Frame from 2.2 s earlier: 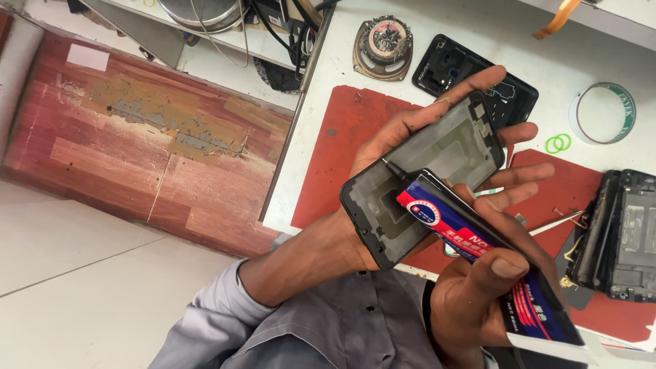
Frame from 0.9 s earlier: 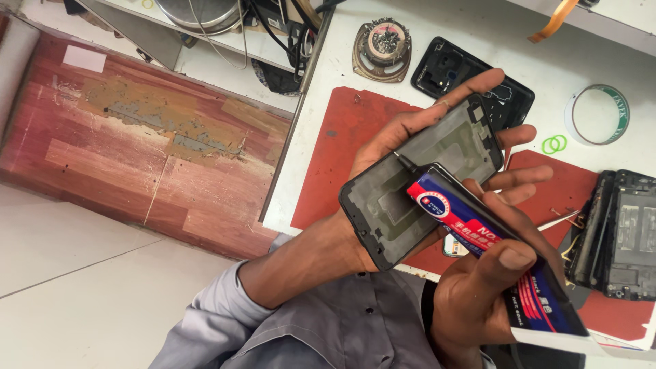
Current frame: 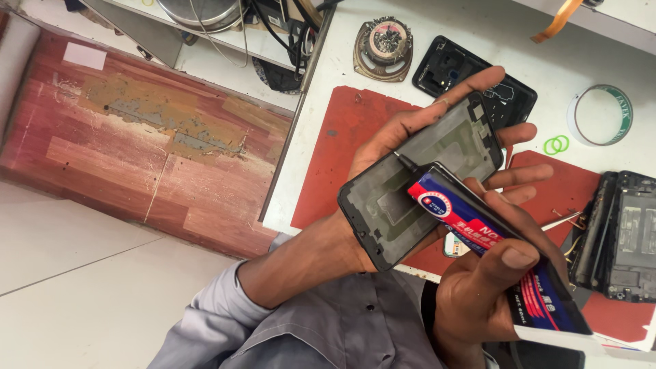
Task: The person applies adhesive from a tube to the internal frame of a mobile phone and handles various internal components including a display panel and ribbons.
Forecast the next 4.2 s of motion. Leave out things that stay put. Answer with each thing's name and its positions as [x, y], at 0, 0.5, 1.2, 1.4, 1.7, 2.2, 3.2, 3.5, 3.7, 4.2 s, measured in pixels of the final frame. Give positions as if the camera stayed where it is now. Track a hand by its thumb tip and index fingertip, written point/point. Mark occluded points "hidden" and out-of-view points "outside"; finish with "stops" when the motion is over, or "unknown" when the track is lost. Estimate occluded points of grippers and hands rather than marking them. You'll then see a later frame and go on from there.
black and gray phone frame: [420, 180] [422, 182] [423, 185] [423, 185] [422, 186] [422, 185] [421, 189] [426, 193] [423, 192] [425, 199]
blue and red adhesive tube: [496, 244] [504, 241] [504, 242] [500, 246] [505, 243] [510, 237] [518, 236] [526, 237] [523, 247] [532, 255]
left hand: [425, 104]/[487, 87] [426, 112]/[493, 84] [430, 109]/[493, 88] [433, 108]/[492, 91] [432, 108]/[496, 85] [419, 115]/[487, 96] [434, 110]/[500, 87] [440, 114]/[500, 95] [441, 118]/[507, 95] [456, 114]/[524, 95]
right hand: [519, 252]/[500, 206] [529, 252]/[508, 205] [527, 254]/[508, 208] [529, 251]/[511, 211] [531, 250]/[510, 209] [541, 244]/[520, 205] [551, 238]/[526, 200] [554, 246]/[536, 205] [555, 259]/[543, 217] [567, 267]/[549, 227]

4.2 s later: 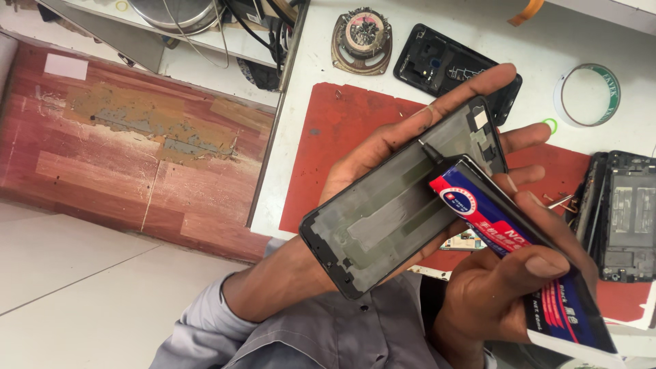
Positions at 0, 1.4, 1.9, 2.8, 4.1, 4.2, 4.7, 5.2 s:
blue and red adhesive tube: [517, 247] [524, 250] [530, 248] [530, 248] [536, 243] stops
left hand: [426, 108]/[500, 82] [418, 121]/[495, 90] [422, 117]/[501, 87] [422, 122]/[496, 90] [428, 120]/[501, 93] [425, 121]/[500, 92] [420, 127]/[494, 95] [425, 123]/[496, 93]
right hand: [551, 258]/[534, 216] [567, 257]/[549, 213] [565, 258]/[547, 216] [569, 257]/[553, 211] [578, 251]/[560, 208] [577, 249]/[561, 206] [577, 251]/[560, 206] [572, 253]/[558, 209]

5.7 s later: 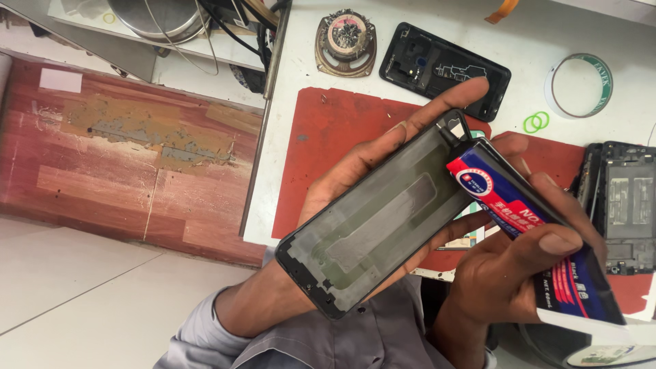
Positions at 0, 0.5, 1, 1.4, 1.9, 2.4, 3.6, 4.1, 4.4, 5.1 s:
blue and red adhesive tube: [533, 230] [533, 229] [537, 223] [534, 225] [538, 223] [531, 227] [543, 227] stops
left hand: [402, 128]/[473, 92] [399, 128]/[475, 91] [402, 128]/[475, 98] [393, 133]/[459, 111] [395, 130]/[461, 106] [399, 127]/[470, 88] [396, 131]/[458, 107] [393, 140]/[454, 110] [394, 140]/[452, 107] [390, 133]/[449, 103]
right hand: [565, 244]/[550, 199] [567, 240]/[553, 198] [572, 235]/[560, 195] [567, 236]/[553, 197] [572, 234]/[560, 193] [564, 233]/[551, 191] [577, 237]/[564, 196] stops

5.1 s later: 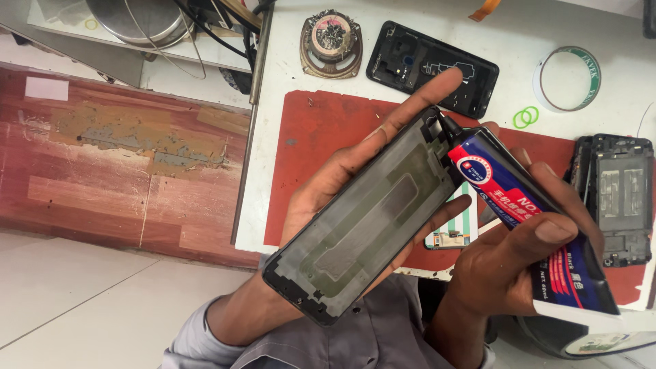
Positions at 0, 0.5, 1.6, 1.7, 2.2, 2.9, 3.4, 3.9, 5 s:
black and gray phone frame: [362, 215] [363, 215] [362, 213] [362, 214] [359, 213] [362, 212] [361, 212] [359, 210] [377, 200]
blue and red adhesive tube: [530, 219] [528, 219] [523, 221] [522, 221] [519, 224] [517, 224] [515, 225] [522, 234] [524, 200]
left hand: [375, 134]/[434, 102] [374, 131]/[431, 95] [372, 134]/[434, 87] [369, 131]/[434, 86] [366, 128]/[434, 80] [364, 126]/[431, 83] [365, 123]/[426, 79] [359, 127]/[420, 80] [334, 190]/[390, 123]
right hand: [563, 228]/[551, 187] [559, 229]/[546, 188] [552, 232]/[544, 192] [552, 231]/[544, 193] [549, 228]/[542, 191] [546, 231]/[535, 190] [542, 229]/[536, 193] [554, 245]/[544, 204] [558, 211]/[506, 189]

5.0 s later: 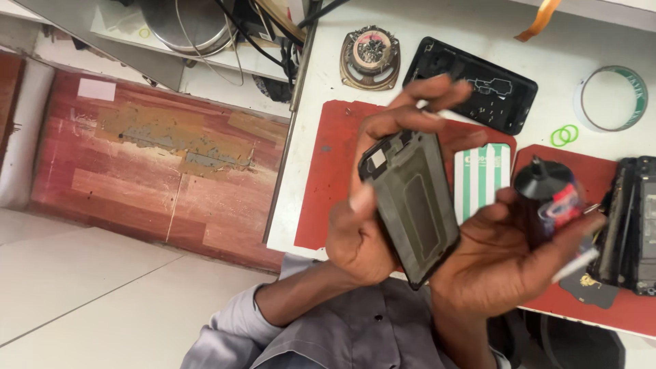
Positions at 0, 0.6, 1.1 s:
black and gray phone frame: [412, 205] [418, 215] [419, 216]
blue and red adhesive tube: [557, 215] [563, 265] [531, 269]
left hand: [373, 193]/[427, 132] [314, 167]/[424, 120] [319, 179]/[437, 129]
right hand: [593, 228]/[537, 203] [565, 289]/[579, 235] [544, 277]/[549, 233]

